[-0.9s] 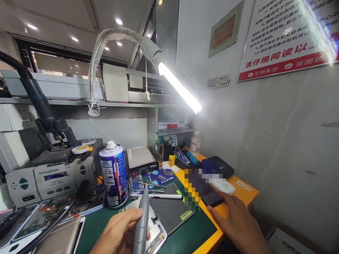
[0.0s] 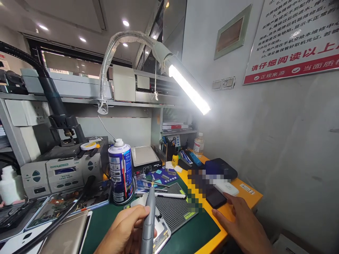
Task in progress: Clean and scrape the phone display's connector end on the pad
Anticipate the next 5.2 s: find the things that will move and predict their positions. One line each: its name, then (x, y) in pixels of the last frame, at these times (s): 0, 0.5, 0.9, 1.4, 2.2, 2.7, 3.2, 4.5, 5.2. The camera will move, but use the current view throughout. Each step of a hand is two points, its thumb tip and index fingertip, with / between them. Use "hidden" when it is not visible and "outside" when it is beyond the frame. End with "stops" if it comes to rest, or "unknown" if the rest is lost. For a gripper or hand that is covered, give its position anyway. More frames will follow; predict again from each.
gray pen-shaped rotary tool: (149, 221) (158, 216) (199, 166) (168, 173) (160, 188) (161, 191) (165, 192) (162, 192) (173, 188)
right hand: (218, 206)/(222, 195) (173, 244)/(156, 221) (185, 159)/(185, 169) (153, 171)/(164, 191) (141, 192)/(154, 208) (143, 197)/(155, 214) (144, 202)/(158, 216) (144, 201)/(156, 219) (150, 211)/(159, 221)

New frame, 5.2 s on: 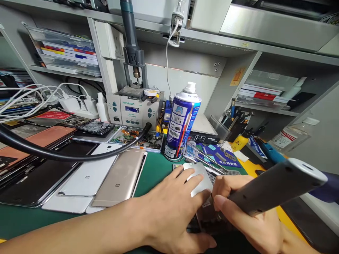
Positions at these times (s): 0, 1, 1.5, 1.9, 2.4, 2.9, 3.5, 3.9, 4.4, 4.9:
gray pen-shaped rotary tool: (268, 189) (265, 176) (247, 174) (247, 171) (243, 172) (245, 171) (280, 169) (213, 165) (222, 154) (246, 141)
silver-backed phone display: (203, 196) (206, 198) (205, 203) (205, 201) (204, 202) (204, 202) (203, 198) (206, 198) (204, 195) (205, 195)
left hand: (218, 252)/(211, 202) (213, 252)/(207, 201) (216, 253)/(211, 202) (216, 253)/(211, 201) (216, 250)/(213, 197) (216, 252)/(212, 200) outside/(202, 205) (206, 231)/(203, 200) (200, 205)/(201, 198) (198, 208)/(203, 198)
right hand: (213, 194)/(225, 214) (214, 179)/(223, 198) (206, 177)/(217, 195) (206, 176)/(217, 194) (205, 178)/(216, 196) (205, 177)/(214, 194) (226, 165)/(233, 186) (222, 174)/(225, 179) (227, 166)/(232, 170) (227, 141)/(237, 163)

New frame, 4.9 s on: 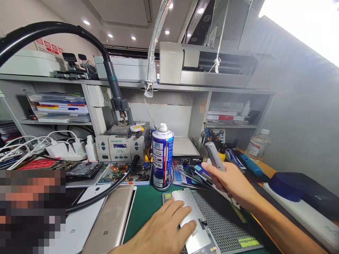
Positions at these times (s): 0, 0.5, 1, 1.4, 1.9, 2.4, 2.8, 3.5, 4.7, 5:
gray pen-shaped rotary tool: (216, 159) (218, 171) (216, 198) (218, 203) (215, 198) (216, 200) (218, 200) (217, 199) (219, 206) (219, 205)
silver-backed phone display: (194, 222) (194, 223) (189, 219) (189, 218) (188, 217) (188, 216) (188, 216) (189, 218) stops
left hand: (190, 238)/(193, 225) outside/(196, 224) outside/(194, 241) outside/(196, 240) outside/(197, 237) outside/(198, 236) outside/(201, 229) outside/(198, 238) outside/(197, 241) outside/(197, 242)
right hand: (202, 163)/(214, 181) (197, 167)/(202, 196) (188, 201)/(200, 227) (187, 209)/(202, 238) (187, 205)/(204, 232) (188, 207)/(204, 233) (188, 206)/(204, 231) (189, 206)/(206, 230) (187, 214)/(202, 239) (188, 214)/(201, 237)

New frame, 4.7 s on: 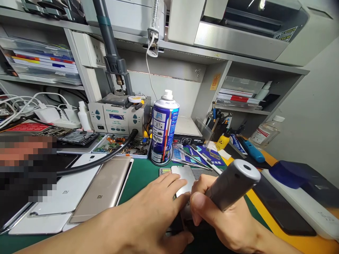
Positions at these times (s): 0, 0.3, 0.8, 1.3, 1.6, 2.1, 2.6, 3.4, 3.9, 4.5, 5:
left hand: (188, 237)/(192, 214) (187, 237)/(191, 214) (186, 236)/(189, 214) (186, 238)/(190, 215) (188, 239)/(191, 215) (189, 240)/(190, 215) (189, 239)/(190, 214) (190, 239)/(193, 211) (188, 236)/(195, 211) (186, 236)/(200, 203) unknown
right hand: (190, 190)/(202, 215) (191, 190)/(200, 213) (191, 187)/(210, 209) (191, 187)/(205, 208) (191, 188)/(204, 210) (190, 187)/(201, 211) (189, 188)/(198, 213) (188, 194)/(201, 219) (187, 194)/(206, 216) (185, 198)/(210, 216) (187, 189)/(213, 213)

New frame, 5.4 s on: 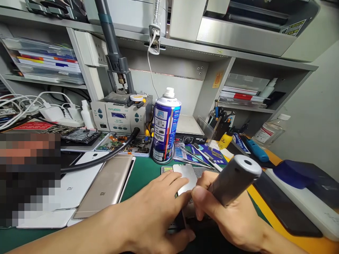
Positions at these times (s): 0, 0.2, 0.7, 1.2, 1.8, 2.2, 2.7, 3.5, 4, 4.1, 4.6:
right hand: (191, 185)/(206, 209) (192, 184)/(207, 210) (191, 183)/(208, 210) (192, 183)/(204, 210) (193, 184)/(202, 211) (193, 184)/(203, 211) (193, 182)/(205, 209) (192, 181)/(206, 211) (192, 181)/(210, 212) (192, 180)/(208, 211) (192, 183)/(212, 213)

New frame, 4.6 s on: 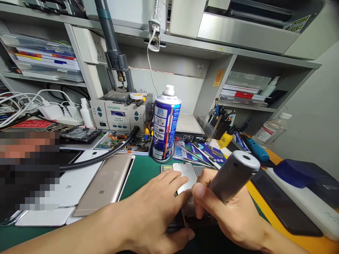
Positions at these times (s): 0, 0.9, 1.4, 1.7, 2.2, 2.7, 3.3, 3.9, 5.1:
right hand: (191, 182)/(212, 212) (194, 188)/(200, 212) (194, 184)/(202, 211) (191, 179)/(209, 211) (192, 176)/(202, 205) (191, 180)/(204, 211) (191, 185)/(202, 212) (193, 182)/(202, 210) (191, 181)/(202, 209)

